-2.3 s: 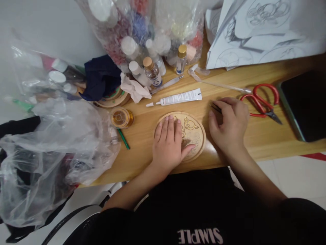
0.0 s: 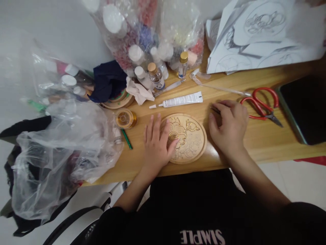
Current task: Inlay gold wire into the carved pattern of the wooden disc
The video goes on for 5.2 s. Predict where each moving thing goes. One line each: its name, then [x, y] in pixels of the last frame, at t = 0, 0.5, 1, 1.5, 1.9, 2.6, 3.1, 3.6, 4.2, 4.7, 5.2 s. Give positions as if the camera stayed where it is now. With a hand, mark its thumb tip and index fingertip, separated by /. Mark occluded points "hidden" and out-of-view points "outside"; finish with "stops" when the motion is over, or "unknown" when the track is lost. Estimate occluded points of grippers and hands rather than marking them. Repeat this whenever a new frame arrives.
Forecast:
left hand: [176, 138]/[170, 121] [176, 137]/[170, 121] [177, 137]/[170, 120] [177, 137]/[170, 121] [178, 136]/[170, 120] [182, 139]/[170, 121] [178, 139]/[170, 120] [180, 137]/[174, 119] [181, 137]/[174, 119] [180, 137]/[172, 121] [161, 136]/[161, 127]
right hand: [210, 115]/[212, 104] [181, 135]/[176, 119] [177, 134]/[172, 119] [176, 134]/[171, 118] [176, 135]/[172, 118] [174, 132]/[172, 118] [179, 130]/[173, 118] [184, 140]/[178, 119] [180, 147]/[178, 119] [182, 151]/[177, 124] [193, 132]/[192, 113]

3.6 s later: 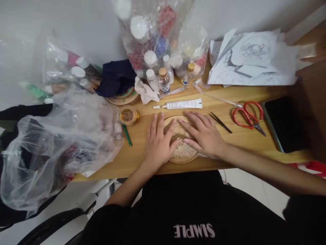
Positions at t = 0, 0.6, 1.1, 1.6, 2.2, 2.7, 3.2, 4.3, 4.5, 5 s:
carved wooden disc: [181, 140] [181, 140] [181, 140] [181, 140] [179, 137] [175, 141] [175, 140] [178, 132] stops
left hand: [180, 138]/[176, 120] [180, 138]/[176, 120] [180, 138]/[173, 122] [163, 135]/[163, 127] [162, 133]/[157, 128] [159, 154]/[153, 151] [153, 149]/[154, 156] [157, 137]/[156, 144] [154, 137]/[152, 143] [149, 133]/[150, 135]
right hand: [183, 141]/[179, 121] [179, 146]/[179, 121] [181, 150]/[178, 125] [193, 133]/[193, 116] [219, 124]/[225, 116] [208, 126]/[211, 117] [192, 135]/[197, 132] [202, 114]/[207, 120] [203, 100]/[204, 103] [203, 96]/[201, 101]

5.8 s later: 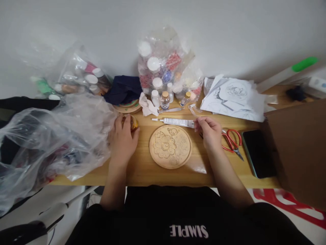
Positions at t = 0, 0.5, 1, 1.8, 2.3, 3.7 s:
spool of gold wire: [129, 123] [134, 131] [135, 133] [136, 132] [136, 133] [140, 134]
left hand: [137, 128]/[132, 116] [142, 138]/[136, 120] [143, 137]/[134, 121] [145, 138]/[136, 121] [145, 138]/[136, 121] [140, 135]/[141, 123]

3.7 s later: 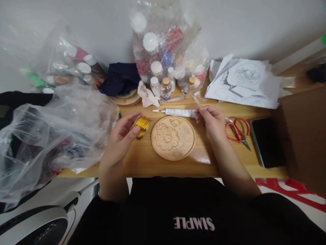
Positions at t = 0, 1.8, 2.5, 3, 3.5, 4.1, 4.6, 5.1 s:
spool of gold wire: [140, 126] hidden [139, 123] [134, 124] [136, 108] [136, 109] [136, 108] [137, 111]
red-handled scissors: [239, 133] [239, 133] [239, 133] [239, 133] [239, 133] [237, 132] [240, 131] [232, 139]
right hand: [197, 107]/[198, 117] [197, 106]/[196, 115] [197, 107]/[197, 116] [208, 101]/[206, 111] [212, 135]/[217, 136] [235, 131]/[236, 129] [236, 129]/[238, 128] [248, 123]/[250, 127]

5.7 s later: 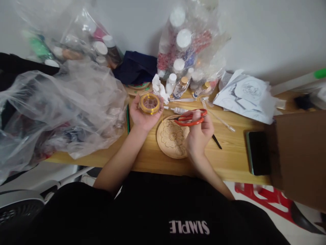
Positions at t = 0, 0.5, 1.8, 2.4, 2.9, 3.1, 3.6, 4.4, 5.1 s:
red-handled scissors: [188, 118] [189, 121] [138, 136] [139, 134] [128, 145] hidden hidden hidden [106, 164]
left hand: [138, 93]/[150, 94] [137, 93]/[150, 94] [143, 94]/[155, 98] [136, 96]/[148, 96] [134, 94]/[141, 94] [133, 95]/[142, 94] [131, 95]/[143, 93] [135, 93]/[145, 94] [142, 98]/[149, 97]
right hand: [198, 111]/[191, 116] [197, 113]/[191, 120] [165, 129]/[163, 133] [161, 128]/[165, 132] [159, 137]/[163, 142] [160, 142]/[162, 148] [159, 143]/[163, 151] [168, 144]/[161, 145] [151, 148]/[148, 146]

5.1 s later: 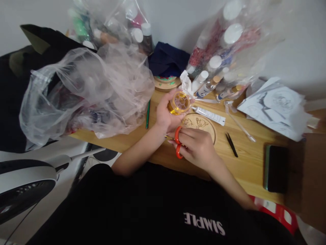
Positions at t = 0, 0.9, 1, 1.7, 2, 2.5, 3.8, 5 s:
spool of gold wire: [180, 103] [170, 96] [169, 96] [172, 87] [176, 87] [174, 88] [172, 91] [167, 87]
red-handled scissors: [178, 142] [184, 143] [185, 142] [196, 142] [202, 142] [201, 147] [239, 156] [225, 135]
left hand: [169, 91]/[179, 91] [158, 86]/[167, 84] [155, 85]/[166, 84] [154, 73]/[170, 72] [157, 75]/[174, 71] [156, 67]/[170, 73] [158, 74]/[173, 78] [152, 76]/[165, 76]
right hand: [173, 141]/[169, 139] [184, 139]/[182, 144] [184, 138]/[183, 144] [194, 137]/[191, 140] [199, 139]/[195, 144] [197, 144]/[196, 151] [233, 156]/[232, 156] [235, 134]/[223, 136]

